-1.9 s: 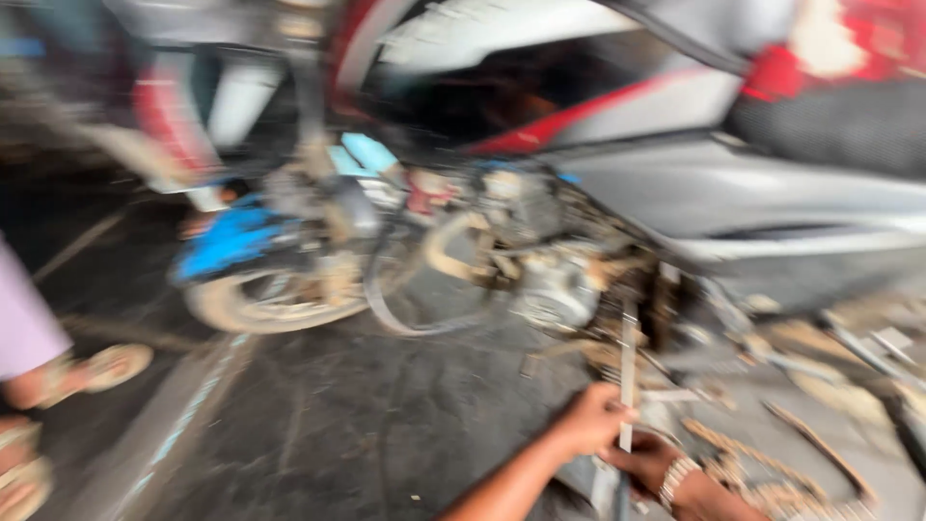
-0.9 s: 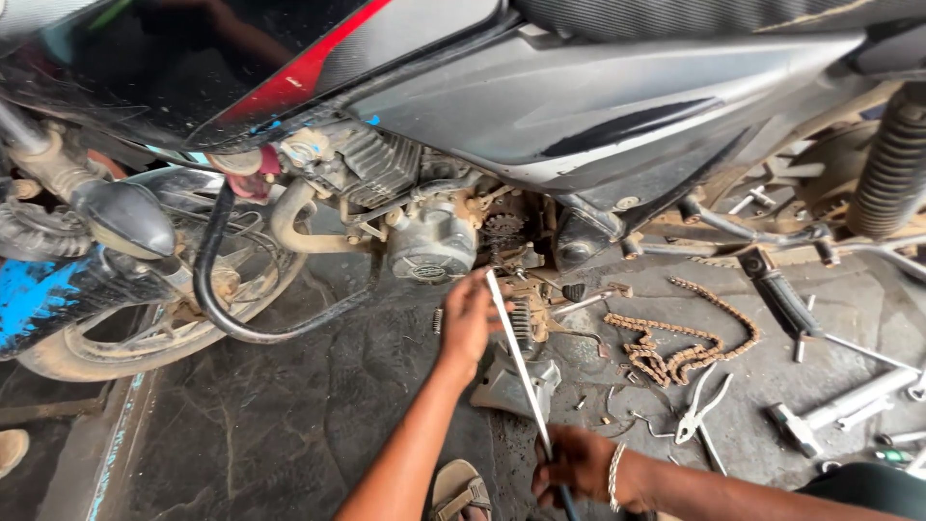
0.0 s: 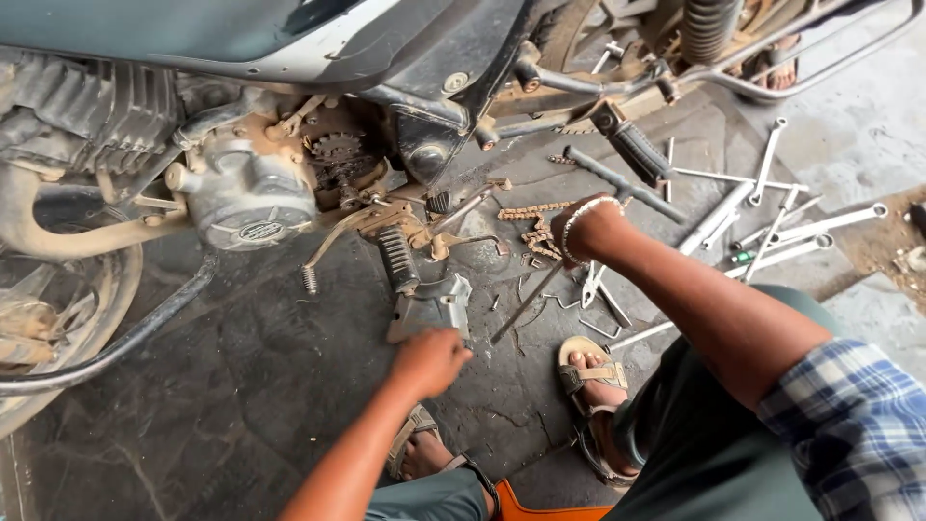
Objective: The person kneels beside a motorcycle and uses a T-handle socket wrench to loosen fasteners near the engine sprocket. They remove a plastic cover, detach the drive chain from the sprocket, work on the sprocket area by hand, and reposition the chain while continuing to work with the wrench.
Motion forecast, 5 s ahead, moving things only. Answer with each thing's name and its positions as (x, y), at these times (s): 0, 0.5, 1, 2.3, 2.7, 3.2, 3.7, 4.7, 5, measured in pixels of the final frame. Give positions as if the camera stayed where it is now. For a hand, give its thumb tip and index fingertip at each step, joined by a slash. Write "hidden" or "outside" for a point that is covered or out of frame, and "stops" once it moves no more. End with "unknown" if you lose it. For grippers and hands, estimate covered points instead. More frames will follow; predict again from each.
T-handle socket wrench: (556, 271) (520, 271) (496, 278) (405, 291) (396, 288) (411, 269) (406, 276) (397, 286) (394, 278)
left hand: (467, 352)/(452, 352) (440, 265)/(439, 259) (402, 238)/(373, 219) (388, 232)/(363, 202) (379, 219)/(365, 191) (459, 363)/(441, 339) (436, 381)/(440, 383) (408, 391)/(393, 316) (386, 357)/(364, 296)
right hand: (566, 269)/(574, 251) (524, 277)/(539, 277) (513, 296)/(518, 294) (424, 348)/(431, 371) (404, 345)/(412, 373) (433, 335)/(429, 339) (439, 385)/(430, 376) (397, 342)/(408, 335) (393, 328)/(396, 328)

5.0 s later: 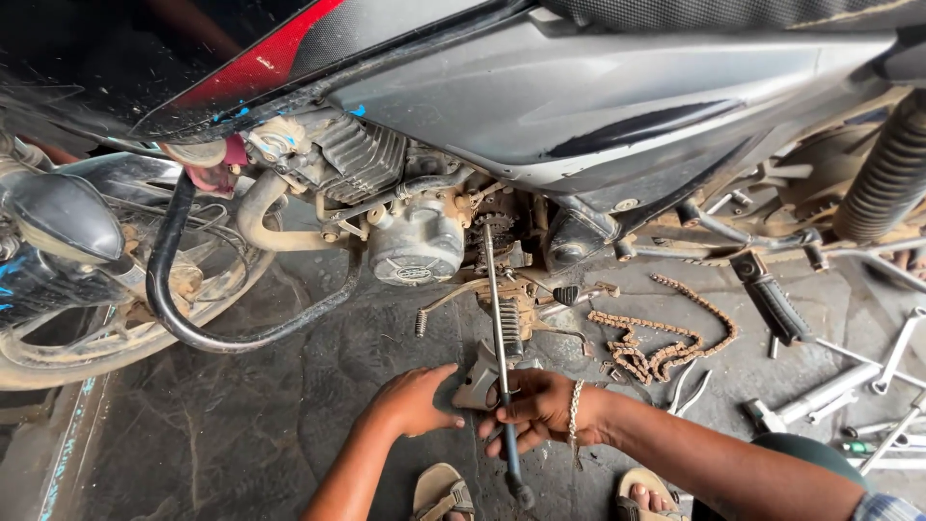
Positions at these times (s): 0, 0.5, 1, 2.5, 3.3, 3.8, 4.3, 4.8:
T-handle socket wrench: (501, 359) (497, 360) (491, 359) (508, 372) (615, 365) (633, 366) (581, 474) (555, 466)
left hand: (461, 430)/(451, 362) (462, 417)/(455, 366) (458, 404)/(454, 366) (460, 348)/(456, 322) (470, 326)/(474, 331) (539, 369)/(530, 347) (496, 317)/(487, 303) (511, 297)/(486, 252)
right hand: (494, 409)/(487, 406) (488, 415)/(484, 408) (482, 418)/(488, 411) (502, 425)/(499, 404) (647, 392)/(626, 368) (662, 396)/(650, 385) (620, 493)/(595, 475) (548, 387)/(549, 382)

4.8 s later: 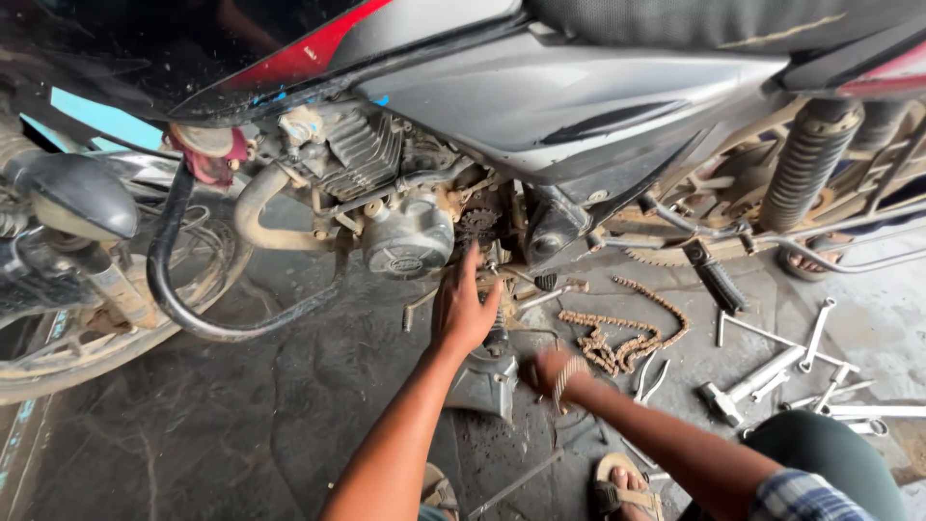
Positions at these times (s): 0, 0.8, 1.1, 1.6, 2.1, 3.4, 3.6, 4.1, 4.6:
left hand: (499, 282)/(477, 241) (479, 241)/(497, 198) (485, 242)/(493, 194) (482, 243)/(490, 196) (479, 244)/(494, 200) (476, 243)/(489, 198) stops
right hand: (528, 376)/(529, 371) (490, 222)/(498, 237) (493, 221)/(497, 235) (489, 218)/(494, 236) (491, 224)/(492, 230) (489, 232)/(502, 237) (496, 232)/(501, 226) stops

